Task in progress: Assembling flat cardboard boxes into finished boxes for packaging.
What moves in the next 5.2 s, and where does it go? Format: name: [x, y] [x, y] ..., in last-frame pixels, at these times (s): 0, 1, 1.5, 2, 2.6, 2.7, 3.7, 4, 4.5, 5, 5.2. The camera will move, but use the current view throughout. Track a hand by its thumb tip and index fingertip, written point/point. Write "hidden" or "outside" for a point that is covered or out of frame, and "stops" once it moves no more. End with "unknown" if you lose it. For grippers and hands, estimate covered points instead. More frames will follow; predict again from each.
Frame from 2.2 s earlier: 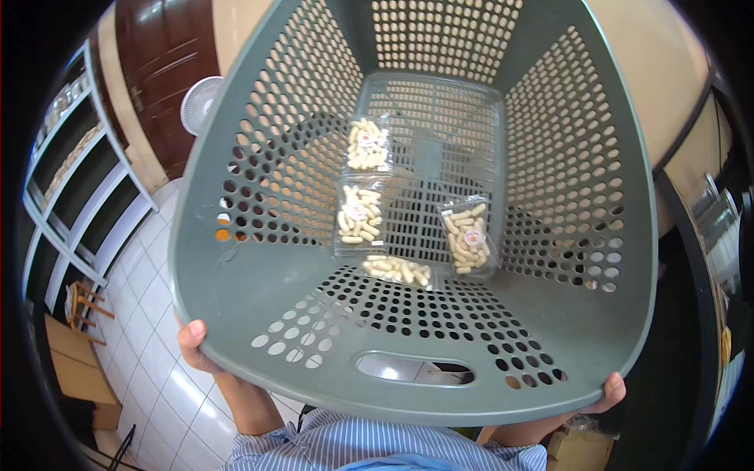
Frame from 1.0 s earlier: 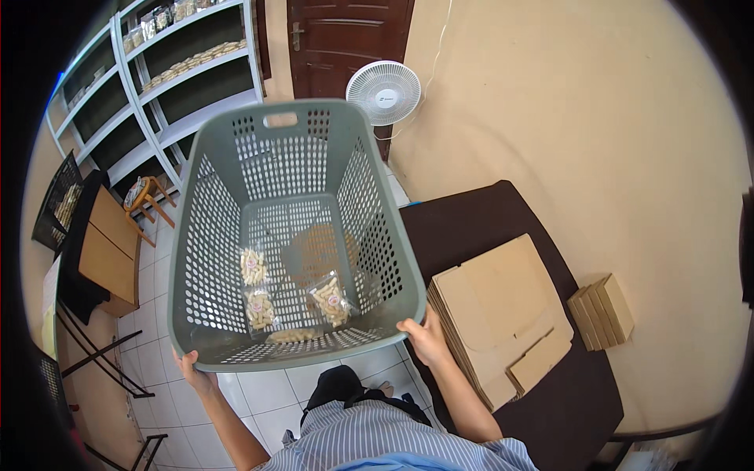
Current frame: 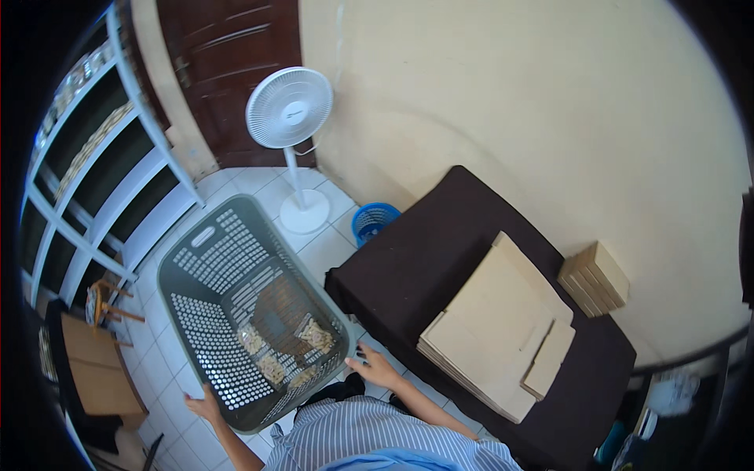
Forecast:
stack of flat cardboard blanks: [497, 330] [510, 317] [517, 314] [544, 327] [636, 396] [645, 403] [668, 399] [670, 399] [657, 379] stops
foldable cardboard box: [501, 326] [504, 315] [505, 315] [521, 329] [603, 398] [611, 405] [619, 408] [619, 409] [622, 409] [635, 409] [642, 413]
left hand: [208, 378]/[192, 383] [452, 287]/[437, 292] [451, 295]/[443, 300] [463, 321]/[455, 305] [596, 375]/[584, 360] [616, 372]/[605, 359] [586, 414]/[583, 378] [581, 424]/[580, 391] [573, 448]/[569, 433] [600, 449]/[606, 430] [617, 435]/[619, 417]
right hand: [351, 360]/[365, 340] [563, 373]/[547, 374] [560, 361]/[543, 366] [569, 388]/[561, 379] [608, 470]/[603, 459] outside/[601, 467] [601, 459]/outside [596, 464]/outside [595, 466]/outside [612, 465]/[614, 465] [621, 467]/[627, 466]

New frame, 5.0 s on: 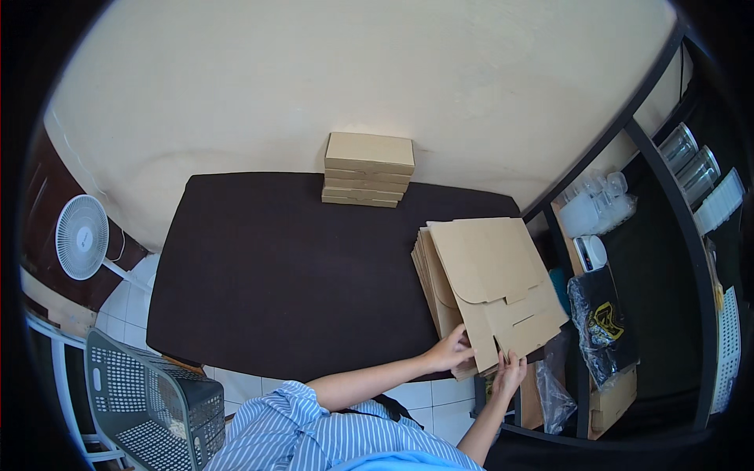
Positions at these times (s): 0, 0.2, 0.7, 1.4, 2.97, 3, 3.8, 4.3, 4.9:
foldable cardboard box: [496, 288] [509, 289] [489, 282] [307, 300] [300, 303] [300, 303] [294, 295] [295, 289] [301, 284]
left hand: [475, 350]/[472, 327] [484, 329]/[478, 309] [438, 333]/[436, 295] [245, 333]/[238, 312] [248, 247]/[225, 229] [247, 250]/[224, 232] [274, 362]/[262, 337] [271, 385]/[267, 377] [270, 405]/[270, 400]
right hand: [513, 350]/[518, 346] [525, 348]/[535, 340] [534, 353]/[530, 337] [381, 340]/[387, 334] [337, 355]/[338, 323] [338, 356]/[338, 324] [341, 266]/[339, 224] [346, 285]/[341, 253] [336, 379]/[346, 353]

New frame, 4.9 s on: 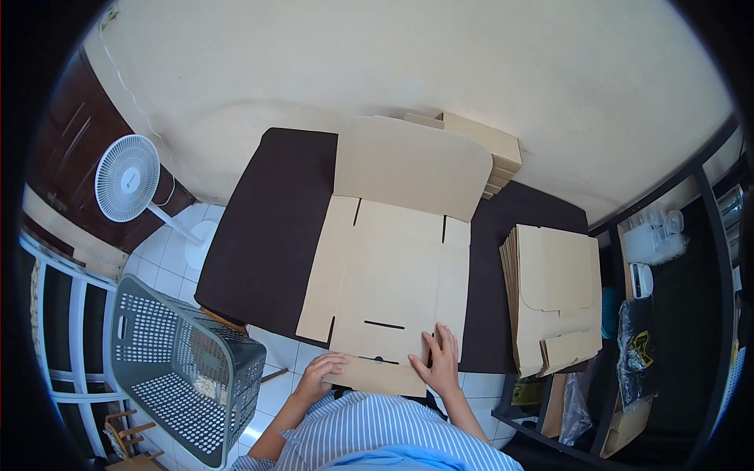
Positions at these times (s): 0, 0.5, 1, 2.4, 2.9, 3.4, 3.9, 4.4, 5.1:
left hand: [334, 378]/[338, 374] [324, 360]/[311, 345] [325, 301]/[302, 274] unknown
right hand: [410, 359]/[425, 335] [407, 373]/[432, 338] [443, 314]/[466, 299] [443, 277]/[475, 260] [446, 276]/[474, 259] [473, 249]/[467, 244] [467, 243]/[469, 226] [427, 245]/[420, 230] [366, 264]/[365, 238]

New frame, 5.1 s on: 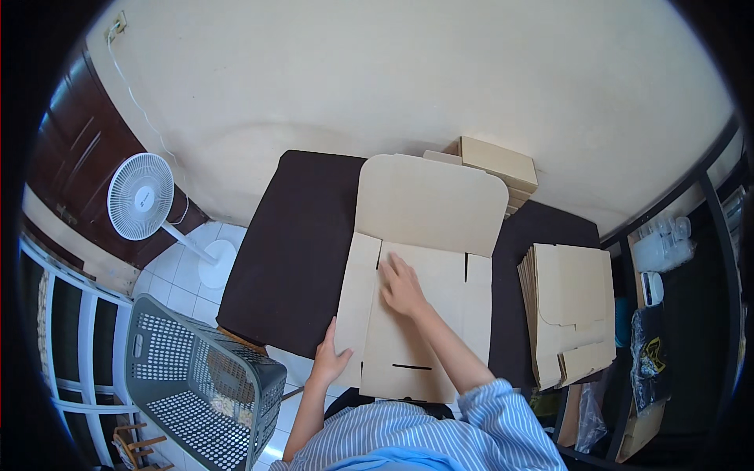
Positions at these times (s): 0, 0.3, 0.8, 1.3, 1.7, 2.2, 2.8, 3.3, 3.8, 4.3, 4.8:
left hand: [351, 352]/[332, 318] [347, 349]/[332, 325] [348, 351]/[340, 318] [349, 354]/[348, 318] [348, 353]/[346, 316] [355, 354]/[356, 315] [354, 354]/[356, 314] [352, 356]/[354, 318] [353, 352]/[353, 316] [343, 375]/[356, 357] [368, 362]/[365, 356]
right hand: [388, 288]/[387, 262] [472, 347]/[492, 332] [480, 352]/[488, 338] [475, 288]/[477, 268] [472, 281]/[476, 259] [472, 355]/[487, 336] [475, 295]/[499, 275] [481, 258]/[495, 249] [473, 310]/[482, 289] [464, 393]/[460, 377] [436, 372]/[443, 369]

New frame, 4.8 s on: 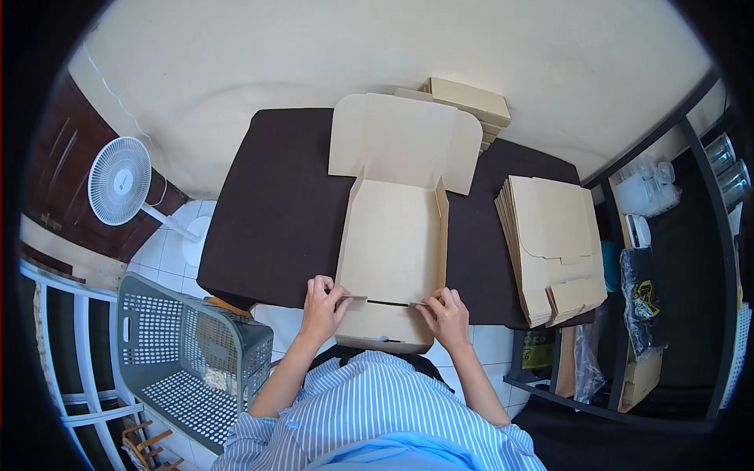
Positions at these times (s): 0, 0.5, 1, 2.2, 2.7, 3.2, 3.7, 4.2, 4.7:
left hand: [350, 302]/[346, 295] [327, 316]/[340, 280] [332, 327]/[341, 279] [344, 307]/[346, 294] [346, 295]/[347, 264] [354, 302]/[370, 262] [354, 303]/[355, 290] [365, 305]/[375, 301] [381, 301]/[383, 294]
right hand: [420, 309]/[427, 305] [445, 328]/[435, 303] [437, 320]/[435, 294] [432, 309]/[440, 277] [431, 295]/[441, 269] [418, 309]/[414, 265] [420, 311]/[416, 298] [405, 307]/[397, 304] [394, 307]/[393, 291]

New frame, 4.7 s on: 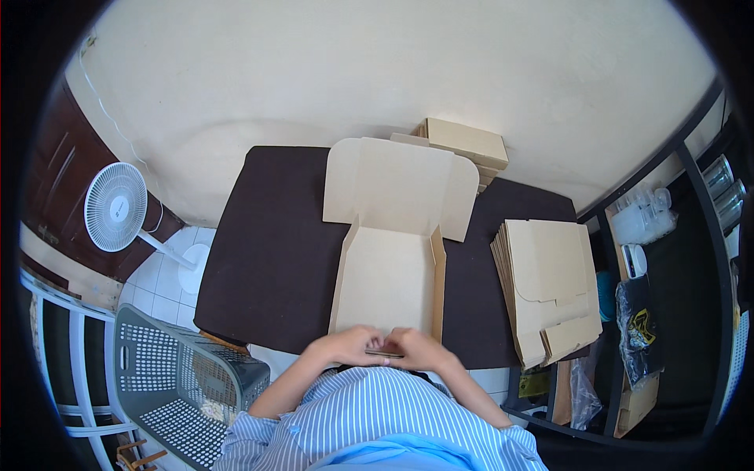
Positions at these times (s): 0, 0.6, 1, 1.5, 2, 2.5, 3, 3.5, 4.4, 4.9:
foldable cardboard box: [389, 273] [387, 273] [389, 275] [388, 279] [391, 264] [391, 270] [390, 293] [390, 288] [388, 294] [387, 294]
left hand: [376, 350]/[378, 343] [327, 217]/[302, 212] [360, 251]/[314, 203] [350, 243]/[318, 223] [329, 212]/[328, 206] [337, 245]/[335, 233] [338, 295]/[338, 254] [333, 309]/[324, 271] [329, 308]/[333, 288] [335, 324]/[333, 297]
right hand: [389, 356]/[387, 339] [457, 228]/[472, 220] [442, 233]/[450, 227] [451, 247]/[453, 235] [458, 235]/[458, 230] [449, 263]/[452, 252] [435, 300]/[450, 269] [445, 328]/[448, 303] [441, 344]/[443, 312] [418, 353]/[429, 326]

